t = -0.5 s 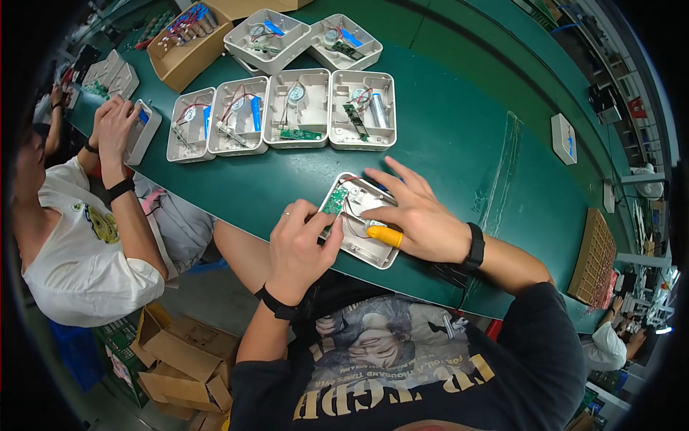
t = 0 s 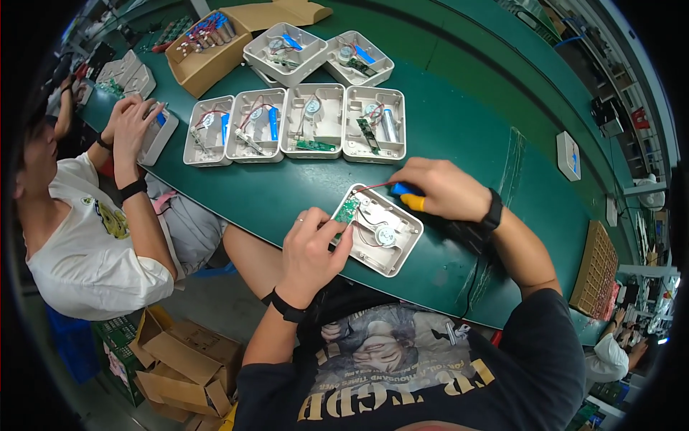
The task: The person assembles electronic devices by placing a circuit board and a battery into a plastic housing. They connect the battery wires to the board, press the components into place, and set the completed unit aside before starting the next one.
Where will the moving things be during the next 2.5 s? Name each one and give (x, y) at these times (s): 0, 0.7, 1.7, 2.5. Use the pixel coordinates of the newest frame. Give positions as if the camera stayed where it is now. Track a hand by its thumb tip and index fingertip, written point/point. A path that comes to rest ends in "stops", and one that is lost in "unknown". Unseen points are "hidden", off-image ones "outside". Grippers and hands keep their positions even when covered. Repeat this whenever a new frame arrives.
white plastic housing with green circuit board and speaker: (377, 230) (370, 229) (521, 149) (488, 78)
white plastic housing with silver battery: (375, 124) (375, 124) (373, 121) (311, 217)
yellow-handled tool: (413, 201) (391, 218) (549, 170) (450, 139)
blue cylindrical battery: (402, 190) (371, 207) hidden (498, 83)
left hand: (348, 230)/(341, 231) (349, 226)/(343, 226) (381, 193)/(375, 169) (298, 230)/(285, 218)
right hand: (404, 201)/(391, 184) (384, 213)/(376, 199) (539, 158)/(528, 162) (443, 134)/(439, 126)

